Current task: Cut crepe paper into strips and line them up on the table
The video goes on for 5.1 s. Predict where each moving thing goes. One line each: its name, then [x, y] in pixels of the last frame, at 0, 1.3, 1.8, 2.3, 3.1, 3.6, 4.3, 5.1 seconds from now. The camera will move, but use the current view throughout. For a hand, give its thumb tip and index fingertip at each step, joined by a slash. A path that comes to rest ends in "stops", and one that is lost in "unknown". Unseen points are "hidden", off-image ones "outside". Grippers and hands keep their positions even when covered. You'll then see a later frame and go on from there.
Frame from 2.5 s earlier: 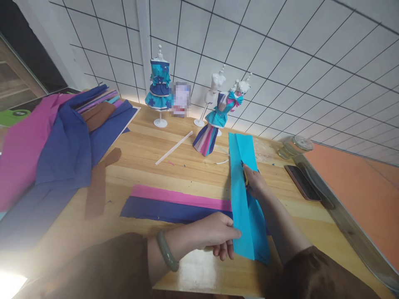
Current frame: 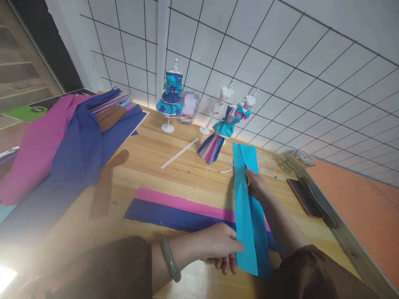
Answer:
wide turquoise crepe paper sheet: [257, 213] [261, 216] [292, 260] [282, 266] [275, 245] [301, 256] [271, 257] [262, 241]
narrow turquoise crepe paper strip: [243, 210] [244, 205] [280, 273] [273, 267] [264, 259] [267, 256] [236, 253] [234, 250]
black and yellow thread snips: [247, 179] [276, 251] outside outside [272, 206] [317, 229] [286, 245] [253, 256]
left hand: [239, 251]/[238, 253] [247, 243]/[235, 242] outside unknown
right hand: [246, 168]/[243, 176] [266, 251]/[271, 261] outside outside [267, 207]/[263, 208] [310, 235]/[288, 220] [291, 252]/[271, 247] [257, 246]/[244, 263]

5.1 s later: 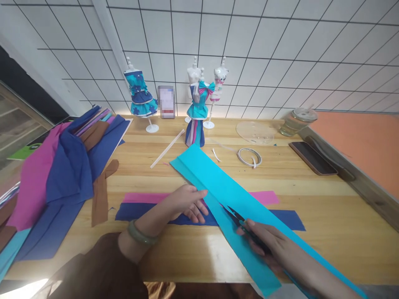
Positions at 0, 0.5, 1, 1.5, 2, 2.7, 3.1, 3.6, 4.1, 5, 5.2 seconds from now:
wide turquoise crepe paper sheet: [252, 212] [247, 207] [242, 199] [237, 197] [237, 198] [233, 195] [231, 194] stops
narrow turquoise crepe paper strip: [226, 226] [225, 225] [224, 225] [223, 222] [223, 223] [221, 221] [219, 220] stops
black and yellow thread snips: [246, 228] [239, 222] [232, 214] [228, 210] [227, 210] [225, 207] [222, 204] [221, 204] [218, 201] stops
left hand: [211, 190]/[203, 198] [209, 200]/[204, 203] [211, 200]/[204, 203] [208, 201]/[204, 202] [211, 200]/[203, 205] [208, 203]/[205, 204] [210, 201]/[205, 204] [207, 202]/[204, 207] stops
right hand: [246, 218]/[240, 236] [239, 213]/[236, 233] [230, 202]/[227, 222] [226, 200]/[226, 219] [225, 200]/[228, 220] [223, 197]/[225, 217] [218, 197]/[223, 214] [216, 197]/[222, 213] [216, 192]/[219, 210] stops

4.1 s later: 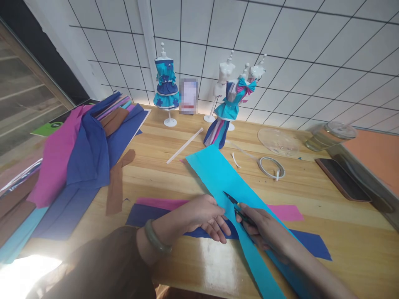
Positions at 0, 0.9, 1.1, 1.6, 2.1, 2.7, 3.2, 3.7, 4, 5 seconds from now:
wide turquoise crepe paper sheet: [256, 204] [256, 204] [256, 204] [256, 200] [255, 199] [254, 198] [254, 198] [255, 199] [255, 199] [250, 195]
narrow turquoise crepe paper strip: [239, 232] [240, 232] [239, 232] [238, 232] [236, 231] [236, 230] [236, 230] [232, 228] [231, 228] [227, 227]
black and yellow thread snips: [240, 211] [239, 211] [239, 211] [236, 206] [235, 205] [234, 204] [234, 205] [234, 205] [232, 202] [225, 193]
left hand: [226, 212]/[224, 217] [225, 211]/[224, 218] [224, 212]/[224, 218] [226, 214]/[225, 219] [226, 214]/[230, 220] [225, 214]/[228, 218] [225, 214]/[228, 217] [214, 185]/[216, 195] [209, 187]/[211, 193] [208, 188]/[211, 195]
right hand: [239, 201]/[239, 220] [237, 200]/[240, 221] [237, 201]/[240, 221] [235, 197]/[236, 216] [233, 196]/[233, 213] [232, 196]/[232, 213] [231, 197]/[233, 213] [231, 196]/[232, 213] [231, 195]/[230, 212] [225, 188]/[224, 203]

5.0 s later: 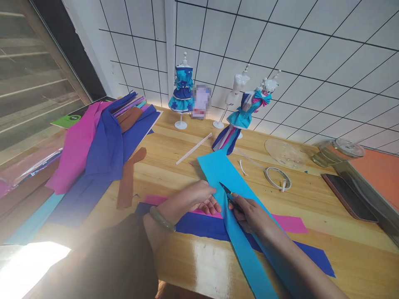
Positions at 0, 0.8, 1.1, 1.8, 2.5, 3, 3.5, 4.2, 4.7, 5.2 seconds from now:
black and yellow thread snips: [233, 199] [232, 198] [231, 197] [228, 193] [226, 191] [226, 191] [225, 190] [221, 183] stops
left hand: [216, 192]/[219, 198] [216, 191]/[219, 198] [218, 192]/[219, 199] [216, 193]/[219, 199] [216, 193]/[221, 199] [217, 193]/[220, 199] [211, 183]/[216, 194] [211, 184]/[215, 192] [211, 184]/[215, 191] [212, 180]/[216, 189]
right hand: [233, 193]/[231, 208] [231, 193]/[231, 207] [231, 191]/[229, 205] [228, 187]/[226, 200] [226, 184]/[224, 198] [225, 186]/[224, 199] [226, 185]/[225, 198] [222, 180]/[228, 193] [221, 179]/[227, 192] [221, 180]/[222, 192]

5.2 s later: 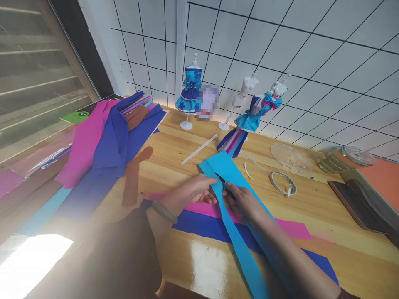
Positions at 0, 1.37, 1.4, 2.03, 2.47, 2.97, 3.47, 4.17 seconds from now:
wide turquoise crepe paper sheet: [264, 207] [260, 203] [260, 203] [247, 220] stops
narrow turquoise crepe paper strip: [233, 231] [228, 230] [228, 229] [227, 229] stops
black and yellow thread snips: [226, 186] [222, 180] [222, 180] [219, 175] [219, 175] [218, 175] [219, 175] [216, 170]
left hand: [217, 182]/[221, 191] [214, 180]/[220, 188] [214, 180]/[220, 188] [214, 181]/[217, 187] [213, 181]/[217, 186] [214, 181]/[217, 187] [208, 171]/[212, 177] [210, 174]/[212, 178]
right hand: [226, 182]/[227, 194] [222, 176]/[222, 188] [222, 176]/[222, 188] [220, 173]/[228, 185] [219, 172]/[227, 184] [219, 173]/[226, 184] [220, 173]/[227, 185] [216, 168]/[225, 180]

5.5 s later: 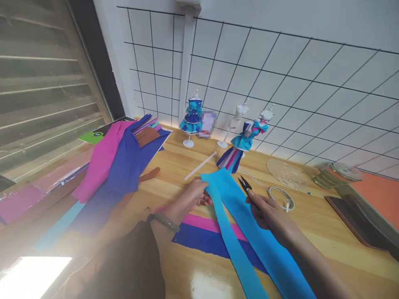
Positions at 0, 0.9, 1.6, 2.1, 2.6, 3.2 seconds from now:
wide turquoise crepe paper sheet: [257, 235] [303, 275] outside [332, 224] [335, 236] [335, 236]
narrow turquoise crepe paper strip: [228, 234] [238, 246] [238, 247] [239, 250] [240, 242] [221, 246]
black and yellow thread snips: [247, 188] [312, 262] outside [345, 224] [346, 260] outside
left hand: [211, 185]/[213, 188] [219, 182]/[211, 183] [220, 184]/[214, 186] [217, 184]/[212, 185] [220, 180]/[216, 180] [186, 169]/[183, 169]
right hand: [248, 191]/[248, 204] [302, 271]/[295, 264] outside [342, 226]/[333, 218] [340, 268]/[338, 261] outside

